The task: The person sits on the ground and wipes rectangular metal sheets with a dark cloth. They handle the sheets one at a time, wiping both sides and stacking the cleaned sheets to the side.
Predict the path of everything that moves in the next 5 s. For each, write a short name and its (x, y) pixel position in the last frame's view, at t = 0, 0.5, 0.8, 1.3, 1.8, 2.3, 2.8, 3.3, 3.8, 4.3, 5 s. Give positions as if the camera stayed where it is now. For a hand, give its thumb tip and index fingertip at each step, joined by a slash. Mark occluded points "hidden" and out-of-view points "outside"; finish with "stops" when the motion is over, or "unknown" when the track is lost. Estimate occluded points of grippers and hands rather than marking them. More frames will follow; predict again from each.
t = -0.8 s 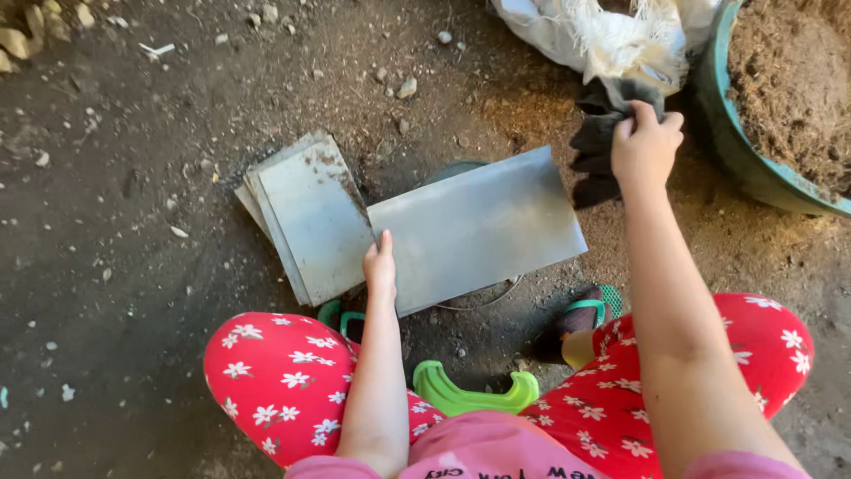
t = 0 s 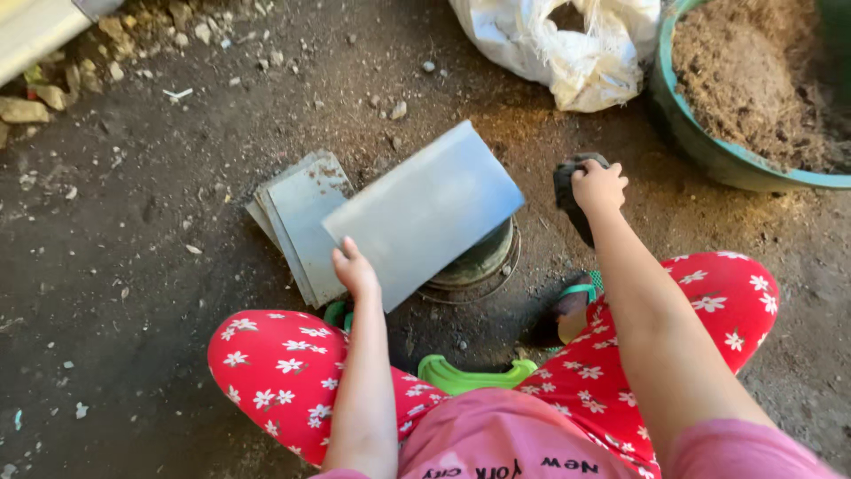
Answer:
rectangular metal sheet: (425, 213) (410, 107) (731, 153) outside outside hidden hidden hidden hidden hidden hidden
rectangular metal sheet with dirt specks: (308, 213) (308, 213) (308, 213) (308, 213) (308, 213) (308, 213) (325, 231) (282, 199) (367, 99) (304, 119) (372, 168)
dark cloth: (576, 193) (456, 213) (456, 213) (456, 213) (456, 213) (456, 213) (464, 196) (459, 192) (515, 185) (552, 212) (487, 151)
left hand: (344, 230)/(344, 237) (286, 186)/(298, 179) (442, 190)/(446, 163) (374, 238)/(365, 222) (379, 233)/(373, 218) (340, 233)/(338, 237) (356, 262)/(362, 266) (294, 226)/(273, 233) (327, 155)/(316, 146) (281, 173)/(272, 174) (324, 227)/(322, 222)
right hand: (577, 166)/(580, 159) (469, 173)/(453, 155) (791, 236)/(783, 221) outside outside (508, 221)/(506, 197) (433, 218)/(434, 195) (424, 221)/(427, 190) (511, 203)/(505, 173) (549, 207)/(555, 178) (497, 167)/(500, 117)

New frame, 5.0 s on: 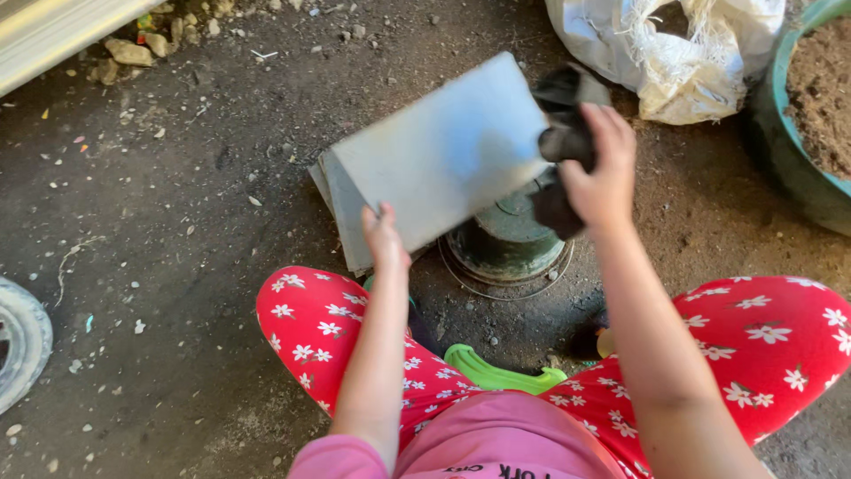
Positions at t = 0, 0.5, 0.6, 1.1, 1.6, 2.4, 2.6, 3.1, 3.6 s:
rectangular metal sheet with dirt specks: (439, 150) (498, 216) (495, 212) (518, 211) (507, 220) (498, 203) (485, 206) (498, 208) (466, 223)
dark cloth: (566, 146) (536, 181) (603, 171) (446, 205) (642, 147) (703, 141) (609, 119) (773, 124) (729, 135)
left hand: (384, 200)/(383, 196) (429, 247)/(432, 243) (428, 244)/(433, 246) (412, 226)/(413, 232) (415, 234)/(416, 241) (440, 183)/(433, 168) (515, 139)/(550, 146) (626, 162)/(643, 127) (507, 134)/(502, 147)
right hand: (575, 164)/(589, 111) (541, 220)/(533, 192) (602, 189)/(600, 161) (429, 221)/(410, 201) (608, 144)/(608, 118) (703, 157)/(691, 109) (613, 167)/(595, 123) (753, 139)/(746, 99) (726, 145)/(720, 104)

